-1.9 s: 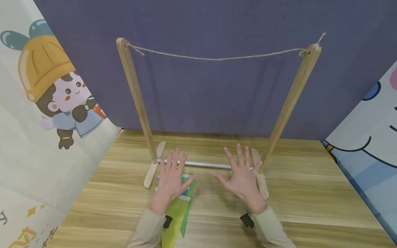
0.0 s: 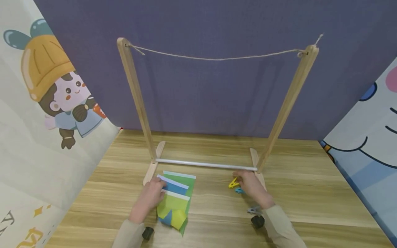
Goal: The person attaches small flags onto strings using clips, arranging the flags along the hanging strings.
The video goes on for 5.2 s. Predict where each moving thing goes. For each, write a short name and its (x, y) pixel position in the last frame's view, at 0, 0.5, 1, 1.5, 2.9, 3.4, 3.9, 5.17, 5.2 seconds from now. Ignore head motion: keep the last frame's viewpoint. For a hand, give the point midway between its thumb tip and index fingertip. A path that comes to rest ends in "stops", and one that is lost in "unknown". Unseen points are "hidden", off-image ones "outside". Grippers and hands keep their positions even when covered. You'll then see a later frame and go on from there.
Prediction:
yellow triangular flag: (174, 207) (173, 209) (177, 207) (180, 204) (208, 177) (220, 166) (231, 150) (264, 101) (265, 100)
yellow clothespin: (234, 183) (234, 184) (233, 183) (233, 177) (249, 156) (256, 147) (266, 132) (283, 82) (283, 82)
left hand: (165, 192) (163, 194) (165, 195) (170, 190) (195, 158) (205, 146) (215, 132) (244, 82) (244, 81)
right hand: (238, 180) (240, 183) (239, 184) (239, 179) (256, 159) (266, 149) (276, 135) (294, 83) (293, 82)

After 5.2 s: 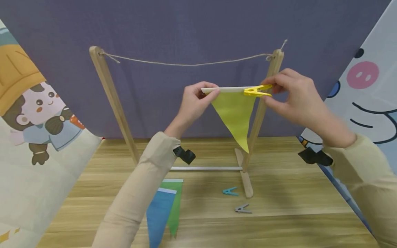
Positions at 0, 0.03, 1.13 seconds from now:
yellow triangular flag: (236, 111) (237, 110) (244, 85)
yellow clothespin: (256, 91) (256, 90) (252, 51)
left hand: (220, 90) (221, 89) (224, 66)
right hand: (267, 91) (267, 90) (261, 43)

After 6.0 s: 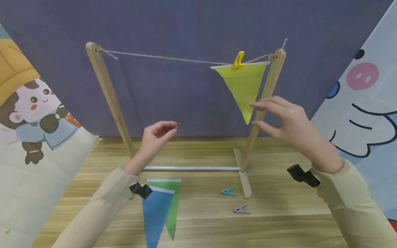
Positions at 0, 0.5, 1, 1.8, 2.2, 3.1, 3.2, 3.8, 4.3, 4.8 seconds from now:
blue triangular flag: (156, 210) (156, 210) (156, 210) (156, 210) (156, 210) (157, 209) (157, 209) (162, 208) (167, 198) (172, 184)
light blue clothespin: (228, 192) (228, 192) (228, 192) (228, 192) (228, 192) (227, 191) (227, 191) (226, 189) (224, 179) (222, 169)
left hand: (177, 128) (167, 146) (161, 160) (158, 179) (157, 188) (154, 190) (154, 190) (155, 191) (156, 183) (160, 173)
right hand: (254, 114) (249, 137) (243, 152) (230, 178) (229, 187) (233, 194) (233, 194) (233, 193) (231, 184) (230, 173)

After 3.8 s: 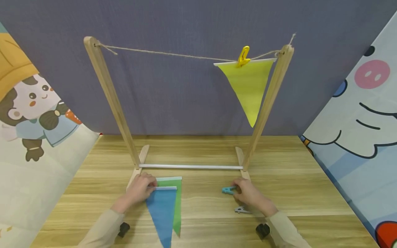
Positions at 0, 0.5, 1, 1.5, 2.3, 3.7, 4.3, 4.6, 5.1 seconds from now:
blue triangular flag: (163, 208) (168, 198) (174, 184) (180, 167) (186, 156) (190, 134) (191, 123) (192, 112) (193, 97)
light blue clothespin: (228, 190) (226, 180) (225, 170) (224, 159) (223, 145) (219, 116) (217, 98) (214, 84) (210, 61)
left hand: (157, 190) (157, 182) (161, 172) (168, 158) (172, 145) (178, 116) (180, 102) (180, 92) (180, 75)
right hand: (235, 193) (233, 184) (232, 173) (230, 161) (231, 146) (228, 117) (227, 96) (224, 80) (217, 54)

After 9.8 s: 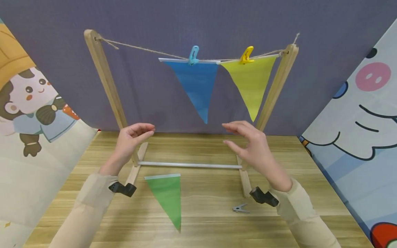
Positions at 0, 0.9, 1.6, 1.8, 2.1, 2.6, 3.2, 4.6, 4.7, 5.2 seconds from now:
green triangular flag: (169, 195) (169, 195) (169, 195) (171, 194) (170, 195) (171, 194) (170, 194) (169, 194) (169, 193) (169, 180)
gray clothespin: (240, 209) (240, 209) (240, 209) (240, 207) (240, 207) (240, 208) (239, 208) (232, 199) (231, 196) (226, 172)
left hand: (153, 131) (154, 162) (152, 177) (151, 179) (150, 183) (150, 186) (150, 187) (148, 184) (149, 181) (153, 164)
right hand: (226, 134) (230, 171) (239, 203) (241, 206) (243, 209) (247, 212) (246, 211) (239, 203) (238, 200) (234, 175)

